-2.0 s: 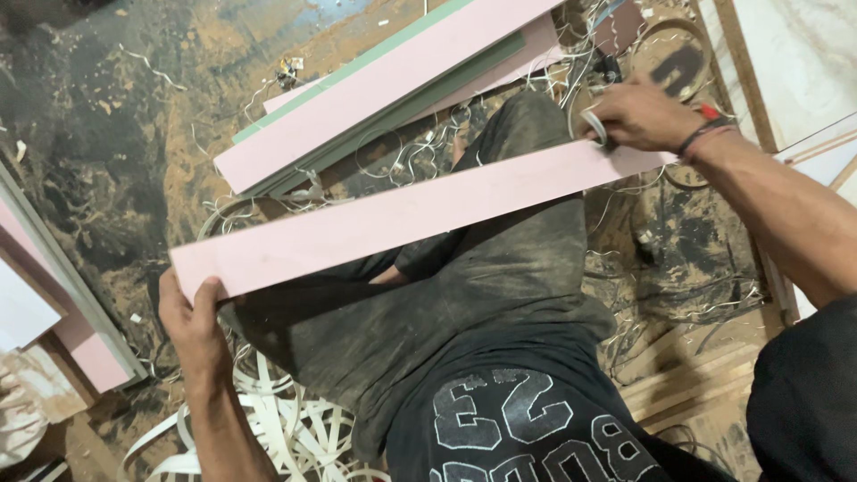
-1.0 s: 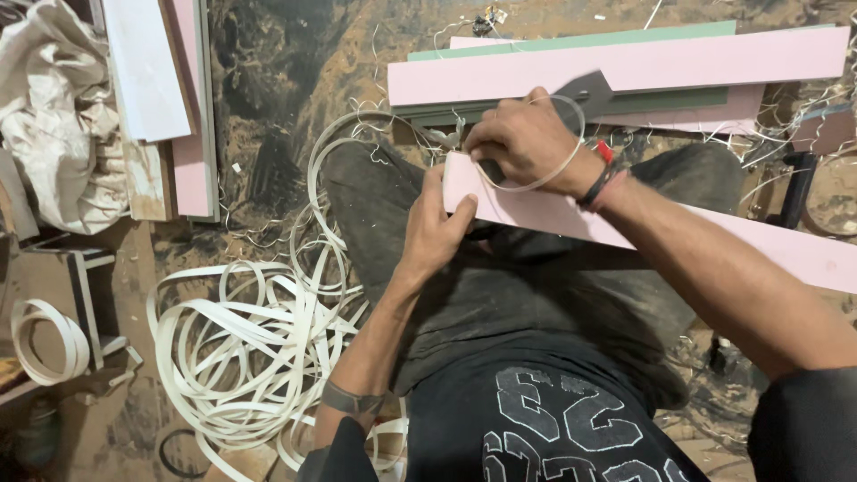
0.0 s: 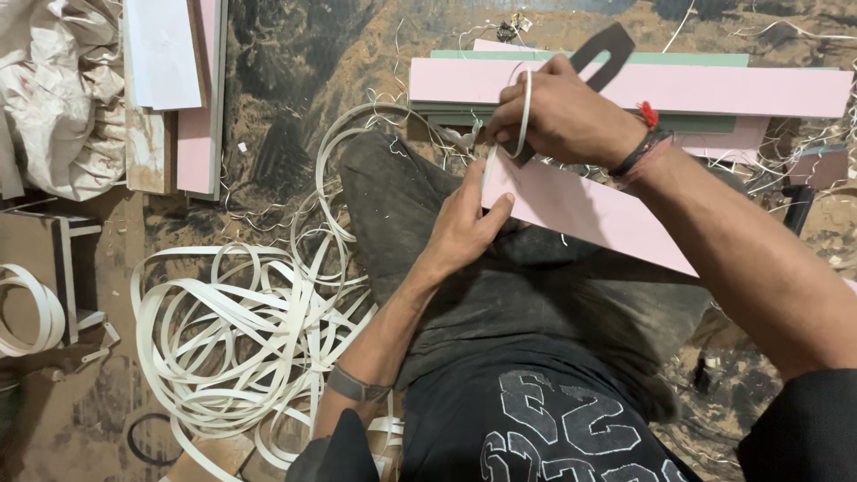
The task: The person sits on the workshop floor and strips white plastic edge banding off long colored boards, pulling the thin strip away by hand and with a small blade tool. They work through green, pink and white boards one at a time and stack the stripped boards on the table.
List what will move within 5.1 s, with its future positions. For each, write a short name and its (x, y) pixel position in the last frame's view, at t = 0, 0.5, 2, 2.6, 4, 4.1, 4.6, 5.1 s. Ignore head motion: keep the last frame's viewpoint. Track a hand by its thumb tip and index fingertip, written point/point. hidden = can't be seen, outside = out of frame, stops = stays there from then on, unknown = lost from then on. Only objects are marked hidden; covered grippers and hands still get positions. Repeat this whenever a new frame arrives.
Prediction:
long pink board: (676, 238) (679, 238) (457, 233) (464, 231) (467, 234) (465, 233) (459, 235) (479, 235)
flat slotted metal blade: (584, 74) (601, 59) (744, 333) (716, 317) (775, 252) (781, 245) (822, 176) (841, 270)
left hand: (509, 196)/(492, 159) (505, 194)/(495, 155) (477, 237)/(480, 214) (578, 263)/(596, 199) (575, 265)/(598, 202) (575, 264)/(599, 202) (576, 266)/(598, 205) (597, 283)/(626, 221)
right hand: (512, 134)/(494, 138) (528, 160)/(518, 152) (781, 281)/(771, 277) (724, 255)/(722, 253) (726, 209)/(724, 204) (723, 206)/(722, 201) (715, 209)/(711, 213) (749, 251)/(745, 241)

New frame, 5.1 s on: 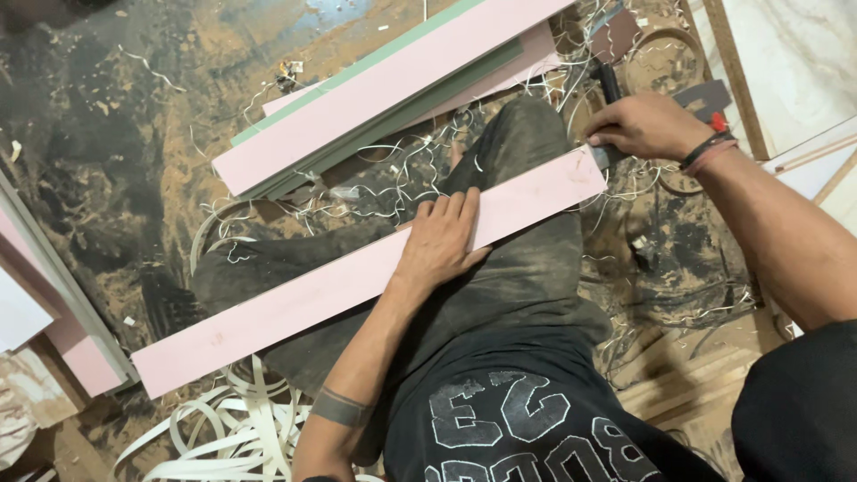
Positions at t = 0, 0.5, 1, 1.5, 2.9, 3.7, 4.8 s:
long pink board: (368, 272) (366, 276) (362, 278) (373, 269) (522, 199) (432, 62) (420, 73)
flat slotted metal blade: (669, 114) (619, 66) (624, 79) (660, 96) (456, 161) (474, 54) hidden
left hand: (487, 251)/(472, 187) (488, 247)/(466, 186) (492, 248)/(470, 189) (274, 277)/(222, 269) (324, 257)/(314, 239) (241, 164)/(197, 156) (140, 396)/(113, 391)
right hand: (595, 140)/(589, 133) (569, 132)/(573, 142) (556, 156)/(545, 155) (577, 128)/(574, 127) (411, 188)/(405, 164) (425, 100)/(397, 50) (478, 173)/(478, 152)

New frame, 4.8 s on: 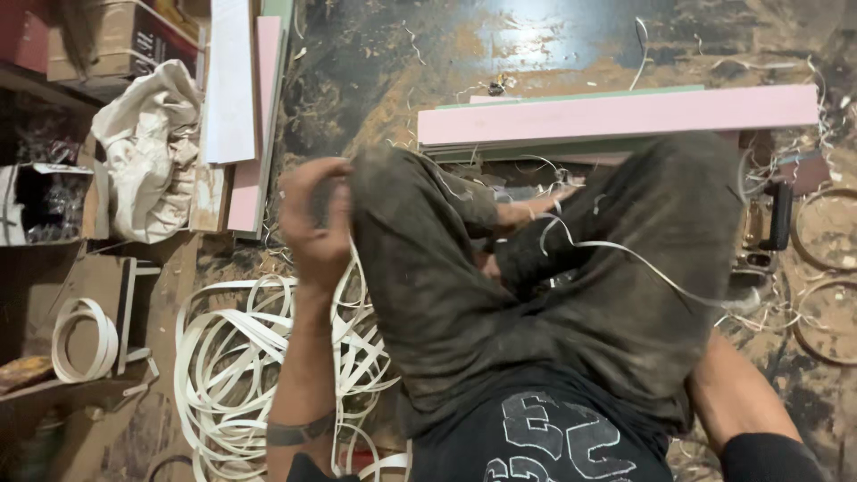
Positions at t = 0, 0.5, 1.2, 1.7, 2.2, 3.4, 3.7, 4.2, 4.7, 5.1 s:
long pink board: (619, 116) (590, 112) (563, 127) (376, 75) (256, 113) (248, 110) stops
narrow green board: (589, 146) (589, 146) (589, 146) (589, 146) (589, 146) (554, 140) (409, 87) (244, 150) (223, 169) (230, 123)
long white board: (233, 78) (233, 78) (233, 78) (233, 78) (233, 78) (233, 78) (233, 78) (233, 78) (233, 78) (254, 131)
left hand: (347, 183)/(345, 164) (431, 149)/(430, 118) (449, 181)/(445, 145) (361, 219)/(323, 189) (312, 228)/(269, 217) (447, 201)/(437, 163) (382, 233)/(348, 219) (286, 228)/(246, 232) (267, 221)/(235, 216) (267, 184)/(241, 196)
right hand: (624, 214)/(630, 203) (615, 146)/(617, 95) (598, 152)/(581, 114) (431, 89)/(389, 74) (363, 119)/(329, 105) (578, 165)/(555, 127) (433, 121)/(400, 104) (447, 139)/(438, 126) (576, 182)/(562, 113) (577, 183)/(564, 114)

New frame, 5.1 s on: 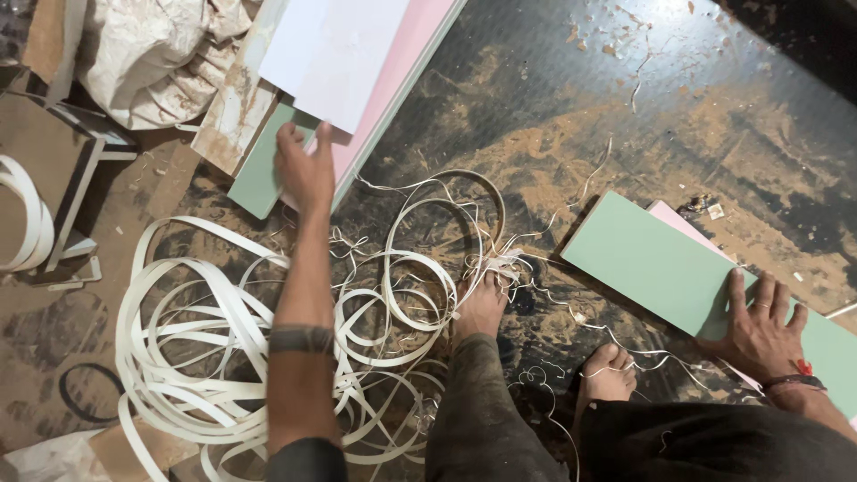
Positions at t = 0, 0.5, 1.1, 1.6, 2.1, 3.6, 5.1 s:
long white board: (351, 56) (529, 61) stops
long white board: (288, 47) (346, 48) (416, 43) (501, 62) (517, 66) (506, 39) (506, 39)
brown-streaked marble boards: (241, 94) (241, 94) (241, 94) (241, 94) (241, 94) (305, 62) (686, 209)
left hand: (329, 124)/(285, 116) (382, 114)/(335, 90) (471, 122)/(422, 64) (464, 157)/(421, 91) (473, 182)/(440, 115) (299, 140)/(256, 113) (550, 188)/(542, 159)
right hand: (686, 342)/(737, 264) (691, 342)/(737, 265) (679, 341)/(733, 262) (672, 344)/(731, 262) (683, 340)/(733, 261) (681, 266)/(691, 212) (716, 243)/(695, 233)

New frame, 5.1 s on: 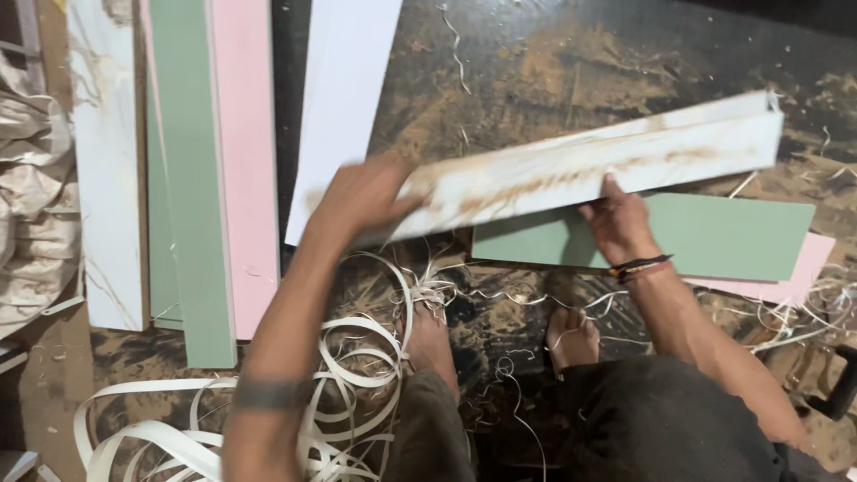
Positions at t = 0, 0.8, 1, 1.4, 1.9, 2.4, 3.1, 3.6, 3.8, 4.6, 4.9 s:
brown-streaked marble boards: (549, 171) (536, 144) (419, 159) stops
white gold-veined marble board: (110, 154) (110, 154) (95, 227) (133, 223) (135, 206) (284, 173) (522, 138) (497, 129) stops
white gold-veined marble board: hidden hidden hidden hidden hidden (111, 189) (111, 189) (133, 196) (111, 190) (536, 160) (563, 189)
left hand: (425, 205)/(409, 178) (353, 164)/(330, 127) (140, 224)/(76, 224) (172, 259)/(92, 241) (144, 258)/(104, 260) (224, 312)/(213, 305) (380, 118)/(369, 92) (182, 249)/(92, 232) (156, 266)/(76, 241) (418, 270)/(391, 208) (462, 234)/(446, 169)
right hand: (606, 172)/(586, 170) (578, 244)/(592, 235) (560, 297)/(567, 307) (565, 295)/(573, 291) (600, 178)/(594, 155) (501, 214)/(480, 166) (565, 278)/(579, 270) (558, 304)/(570, 304) (566, 273)/(589, 248) (618, 193)/(638, 115) (631, 203)/(628, 132)

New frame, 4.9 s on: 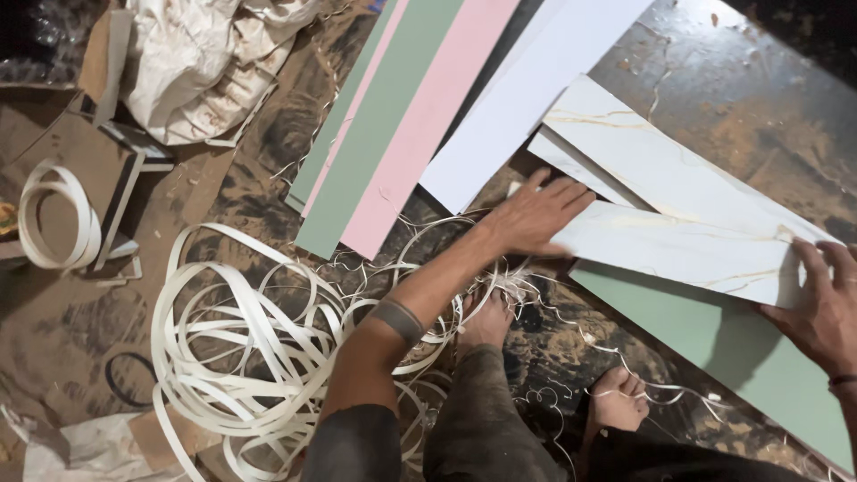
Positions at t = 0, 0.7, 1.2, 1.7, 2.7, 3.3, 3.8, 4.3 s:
long pink board: (431, 114) (418, 101) (392, 91) (301, 97) (300, 80) (378, 166) stops
narrow green board: (379, 118) (343, 112) (318, 111) (250, 98) (249, 76) (276, 54) stops
white gold-veined marble board: (703, 257) (686, 245) (680, 240) (682, 245) (706, 245) (748, 261) stops
wide green board: (730, 355) (730, 355) (730, 355) (730, 355) (730, 355) (730, 355) (724, 342) (759, 368)
stack of pink and green boards: (341, 107) (375, 135) (343, 148) (280, 123) (305, 120) (433, 154) stops
left hand: (569, 251)/(588, 185) (437, 152)/(400, 86) (412, 125)/(380, 65) (361, 82)/(330, 21) (351, 55)/(332, 0) (553, 261)/(551, 243) (577, 273)/(574, 246) (595, 292)/(586, 257)
right hand: (755, 308)/(796, 237) (738, 292)/(805, 231) (725, 284)/(769, 245) (726, 294)/(786, 248) (742, 298)/(818, 248) (731, 352)/(796, 345) outside outside

